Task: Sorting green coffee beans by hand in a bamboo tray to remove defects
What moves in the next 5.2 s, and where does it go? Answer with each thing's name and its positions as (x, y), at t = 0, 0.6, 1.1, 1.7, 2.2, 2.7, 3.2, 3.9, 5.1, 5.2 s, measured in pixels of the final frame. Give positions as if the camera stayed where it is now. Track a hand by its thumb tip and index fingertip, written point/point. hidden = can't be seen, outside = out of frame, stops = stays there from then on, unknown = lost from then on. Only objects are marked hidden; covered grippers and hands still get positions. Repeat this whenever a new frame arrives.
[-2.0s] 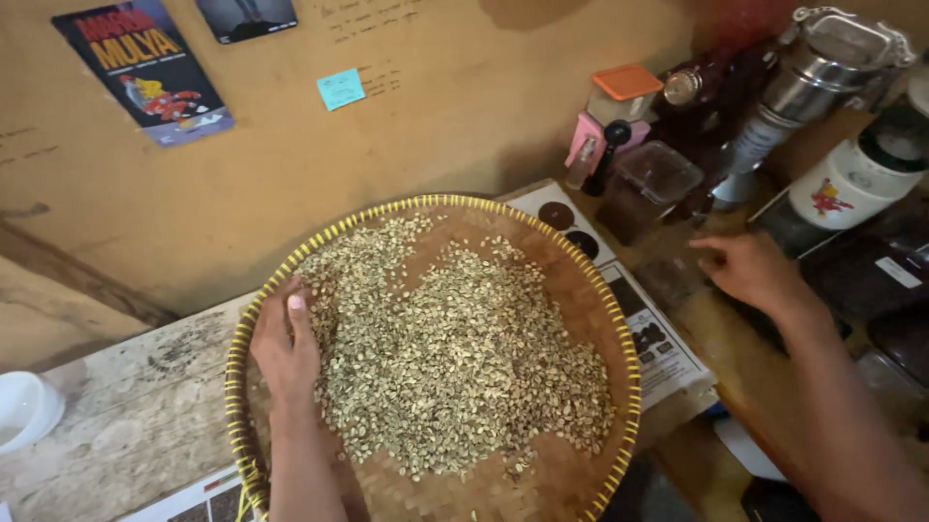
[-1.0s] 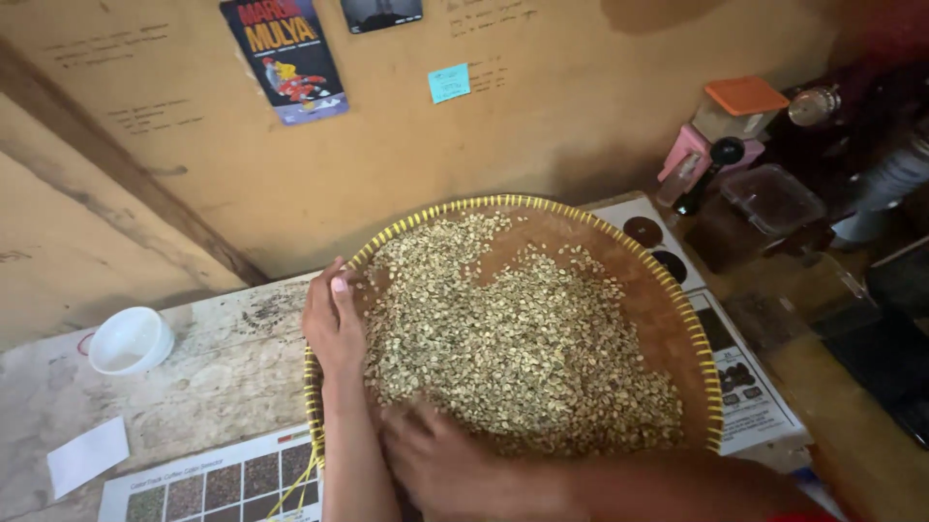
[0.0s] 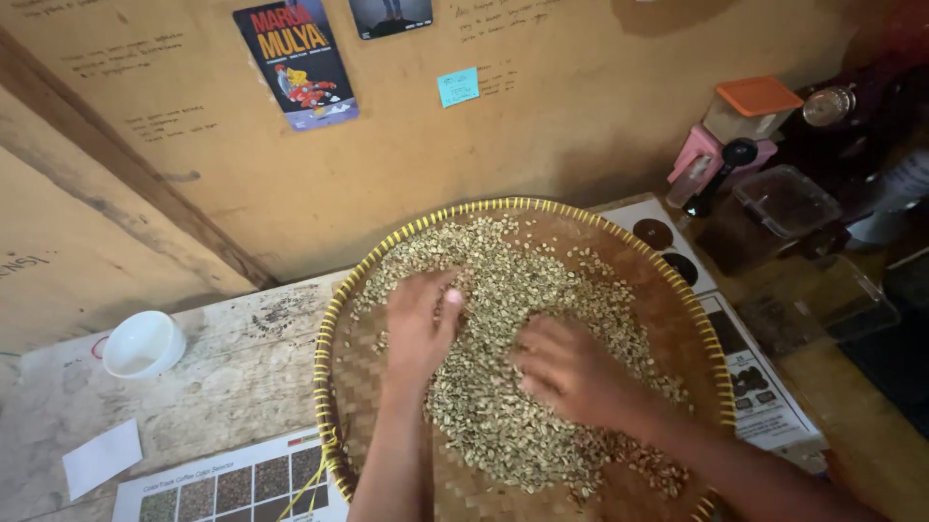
left hand: (459, 290)/(457, 272) (429, 288)/(443, 266) (394, 286)/(404, 265) (394, 280)/(404, 262) (389, 279)/(402, 264) (383, 279)/(393, 262) (378, 280)/(391, 261) stops
right hand: (522, 379)/(510, 360) (519, 423)/(492, 387) (507, 409)/(500, 396) (471, 374)/(475, 372) (474, 370)/(477, 371) (454, 325)/(454, 336) (433, 304)/(427, 301) (428, 302)/(422, 301) (548, 346)/(518, 337) (558, 340)/(542, 342)

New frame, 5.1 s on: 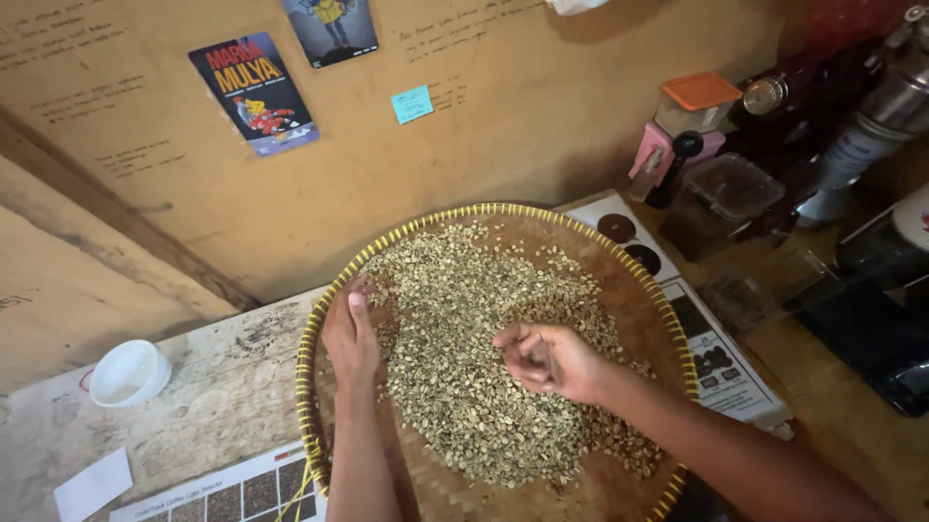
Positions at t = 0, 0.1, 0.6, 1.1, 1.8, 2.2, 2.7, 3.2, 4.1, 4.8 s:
pile of green coffee beans: (493, 355) (493, 355) (493, 355) (493, 355) (497, 338) (498, 333) (507, 330) (507, 331) (495, 344) (495, 344)
left hand: (351, 297)/(367, 278) (349, 295)/(367, 276) (353, 298)/(364, 278) (351, 302)/(361, 283) (343, 299)/(358, 277) (332, 302)/(347, 279) (331, 304)/(343, 278) (335, 298)/(349, 277) stops
right hand: (522, 347)/(493, 340) (532, 340)/(517, 343) (756, 245)/(731, 257) (568, 385)/(555, 379) (444, 468)/(426, 444) (432, 388)/(399, 359) (444, 504)/(411, 474) (433, 390)/(431, 384) (514, 352)/(514, 355) (657, 332)/(668, 327)

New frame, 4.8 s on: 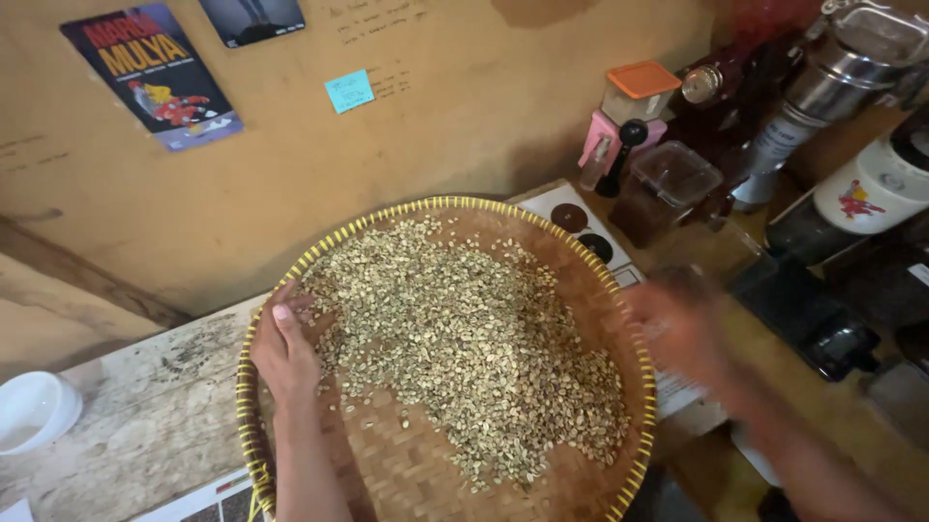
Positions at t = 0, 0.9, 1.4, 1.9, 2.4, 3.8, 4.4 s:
pile of green coffee beans: (457, 341) (446, 329) (444, 346) (447, 353) (444, 362) (453, 375) (457, 373)
left hand: (277, 309)/(293, 283) (286, 304)/(300, 279) (368, 304)/(350, 274) (428, 315)/(432, 300) (335, 298)/(333, 283) (347, 300)/(341, 281) (352, 300)/(347, 281)
right hand: (613, 316)/(623, 312) (420, 326)/(424, 291) (505, 444)/(469, 360) (496, 368)/(484, 340) (461, 341)/(437, 328) (485, 370)/(449, 370) (457, 397)/(440, 388)

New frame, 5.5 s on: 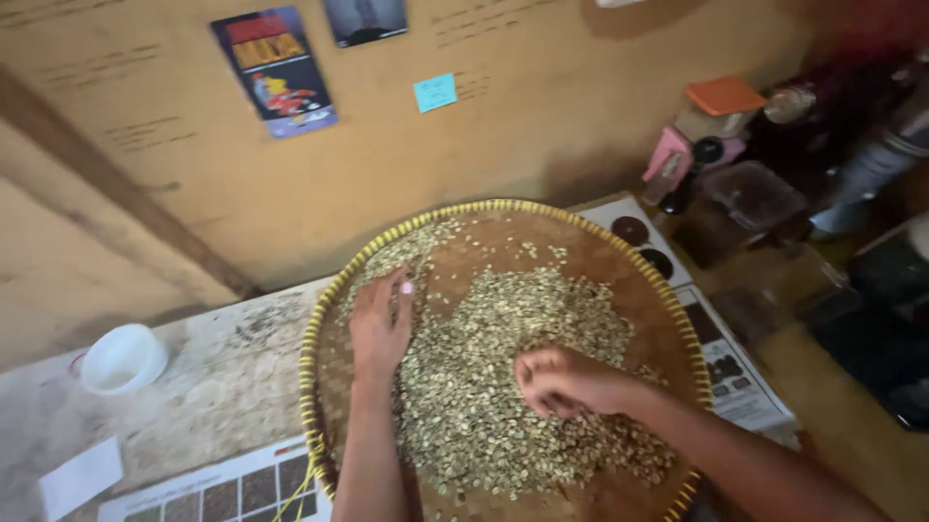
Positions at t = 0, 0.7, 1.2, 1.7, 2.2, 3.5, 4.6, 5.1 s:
pile of green coffee beans: (505, 374) (505, 374) (505, 374) (508, 364) (512, 351) (507, 339) stops
left hand: (408, 286)/(406, 266) (399, 292)/(397, 274) (397, 289)/(397, 269) (396, 289)/(396, 270) (391, 288)/(391, 268) (444, 303)/(438, 285) stops
right hand: (530, 390)/(533, 389) (800, 299)/(784, 281) (544, 502)/(519, 469) (529, 423)/(506, 408) (449, 460)/(419, 412) (525, 422)/(517, 425) (512, 425)/(513, 410) (513, 440)/(512, 417)

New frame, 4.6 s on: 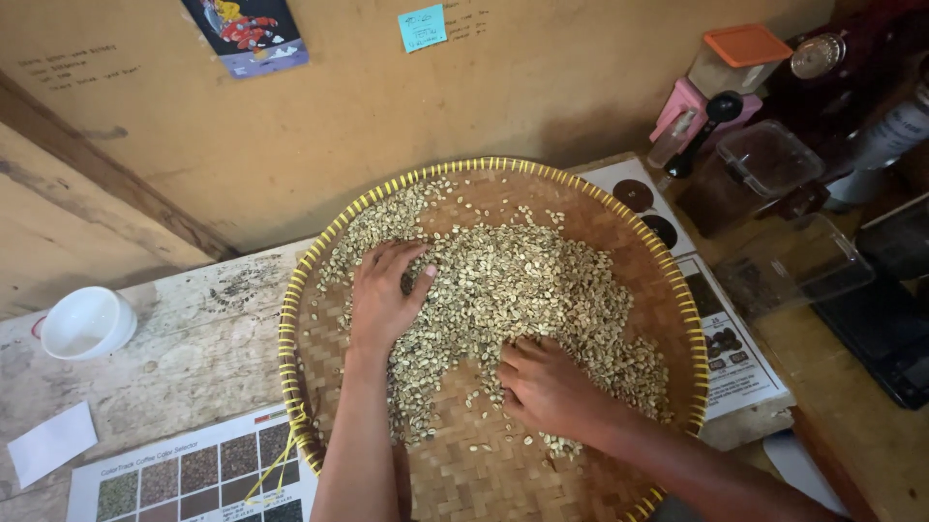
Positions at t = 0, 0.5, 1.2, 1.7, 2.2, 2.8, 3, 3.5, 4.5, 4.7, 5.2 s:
left hand: (434, 267)/(427, 245) (432, 267)/(425, 246) (432, 267)/(424, 246) (430, 264)/(425, 242) (428, 265)/(421, 243) (425, 264)/(419, 244) (426, 263)/(419, 243) (425, 259)/(417, 234) (427, 260)/(417, 234) (426, 259)/(417, 234) (404, 250)/(394, 224)
right hand: (505, 395)/(506, 379) (505, 409)/(505, 387) (505, 394)/(509, 399) (507, 403)/(500, 413) (489, 367)/(480, 362) (478, 375)/(482, 373) (473, 381)/(478, 375) (447, 431)/(450, 444) (463, 434)/(462, 436) (471, 439)/(445, 444) (487, 410)/(487, 416)

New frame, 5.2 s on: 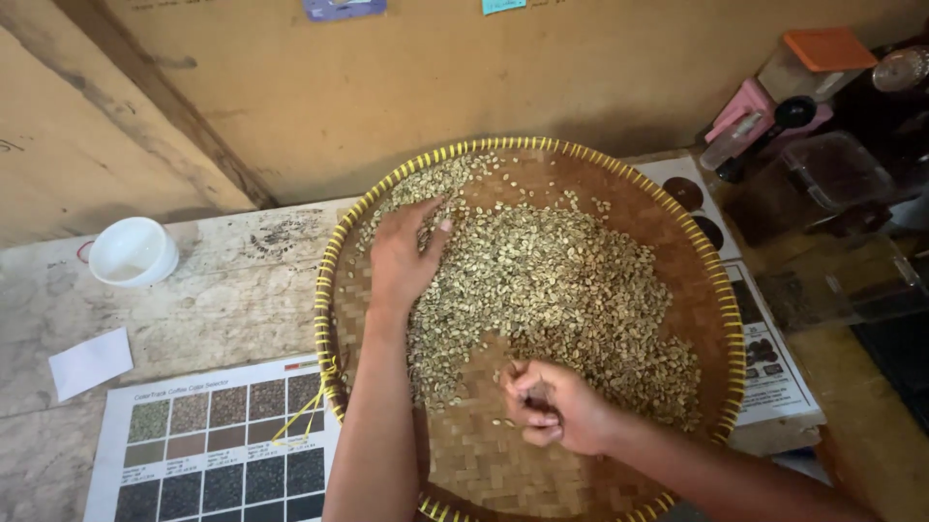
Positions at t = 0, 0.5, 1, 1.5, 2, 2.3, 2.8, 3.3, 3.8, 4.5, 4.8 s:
left hand: (447, 222)/(440, 194) (441, 223)/(435, 201) (441, 223)/(433, 202) (441, 221)/(435, 199) (445, 227)/(439, 203) (447, 229)/(440, 207) (419, 223)/(418, 202) (368, 208)/(362, 190) (388, 213)/(383, 191) stops
right hand: (515, 390)/(515, 395) (472, 328)/(470, 328) (494, 373)/(482, 367) (489, 376)/(486, 373) (760, 285)/(768, 260) (834, 276)/(819, 269) (538, 405)/(526, 400) (409, 352)/(401, 324) (561, 286)/(561, 255) (496, 389)/(484, 378) (492, 388)/(480, 375)

